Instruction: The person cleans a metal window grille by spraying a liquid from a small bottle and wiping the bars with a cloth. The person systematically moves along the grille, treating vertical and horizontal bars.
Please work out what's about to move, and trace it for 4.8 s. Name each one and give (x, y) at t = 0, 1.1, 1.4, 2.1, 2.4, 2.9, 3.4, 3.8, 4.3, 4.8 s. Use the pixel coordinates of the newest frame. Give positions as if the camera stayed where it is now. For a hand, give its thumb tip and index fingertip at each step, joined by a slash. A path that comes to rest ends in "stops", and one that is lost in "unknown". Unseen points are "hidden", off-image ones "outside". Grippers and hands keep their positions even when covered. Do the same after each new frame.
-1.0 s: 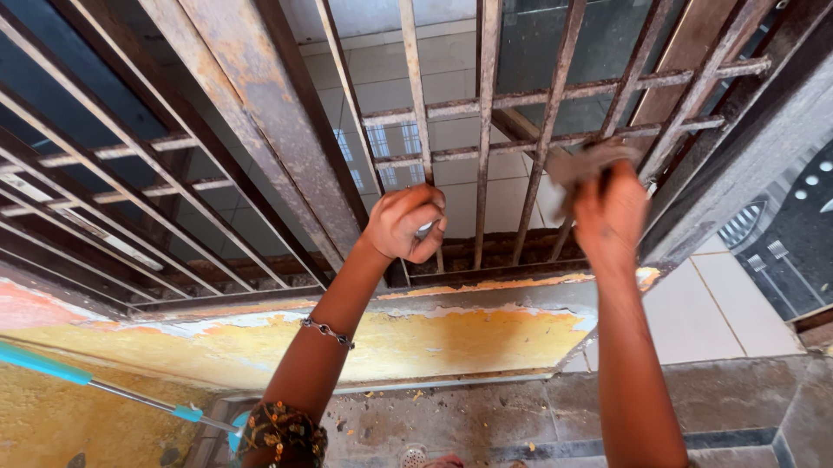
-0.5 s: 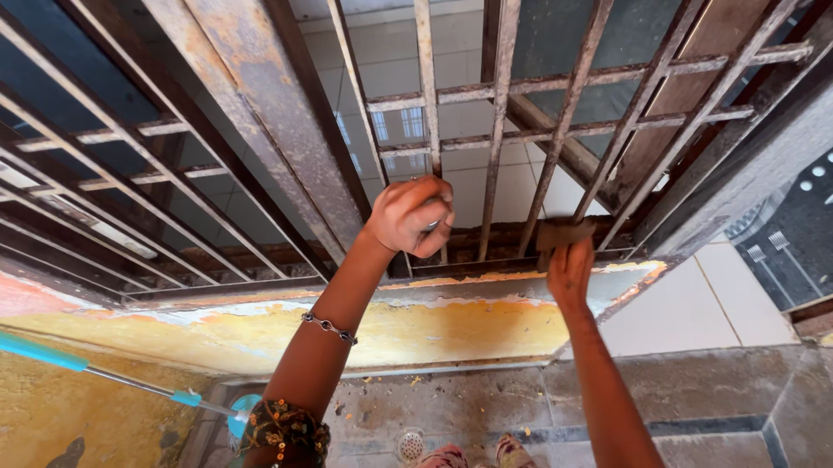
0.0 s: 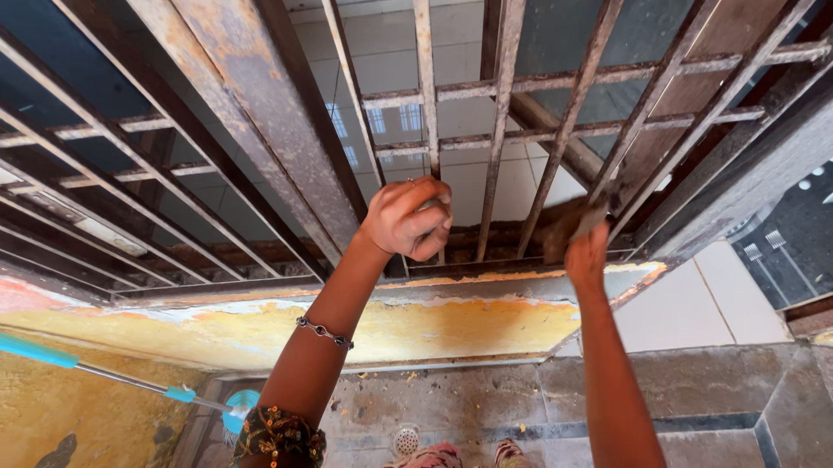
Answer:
brown cloth: (573, 224) (576, 229) (612, 163) (618, 155) (571, 231) (629, 154) (578, 223) (574, 215) (587, 155) (598, 240)
small pale bottle: (433, 221) (429, 211) (433, 210) (431, 211) (435, 210) (434, 218) (424, 217) (493, 224) stops
left hand: (444, 215)/(434, 220) (441, 214)/(429, 217) (439, 214)/(430, 218) (439, 217)/(431, 218) (443, 215)/(433, 219) (449, 219)/(445, 219) (438, 222)/(435, 220) (502, 217)/(494, 202) (499, 206)/(495, 205) (498, 207)/(495, 205)
right hand: (586, 224)/(582, 217) (582, 230)/(580, 230) (624, 151)/(610, 149) (632, 168)/(630, 160) (574, 244)/(588, 214) (629, 167)/(627, 170) (563, 226)/(580, 219) (567, 217)/(582, 205) (595, 168)/(590, 153) (613, 251)/(609, 240)

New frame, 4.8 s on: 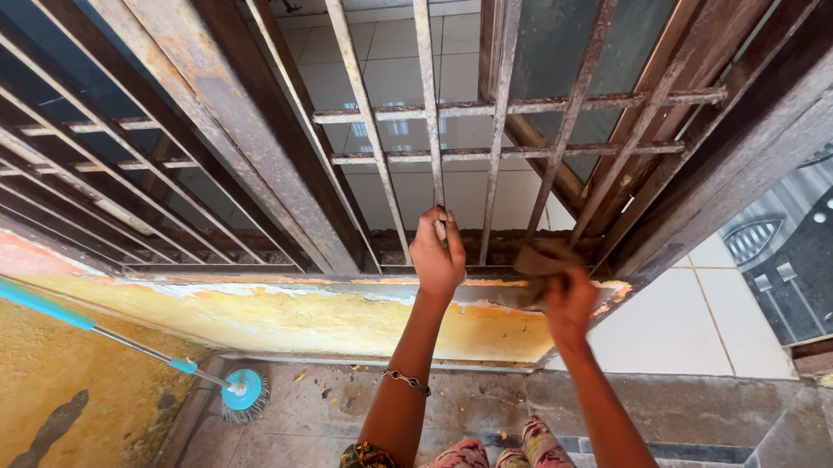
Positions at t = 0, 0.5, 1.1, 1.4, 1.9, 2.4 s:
brown cloth: (547, 261) (594, 183) (578, 215) (590, 196) (581, 268) (651, 184)
right hand: (558, 273)/(556, 262) (601, 176)/(598, 182) (582, 212)/(590, 197) (595, 199)/(608, 187) (583, 271)/(588, 254) (638, 189)/(647, 179)

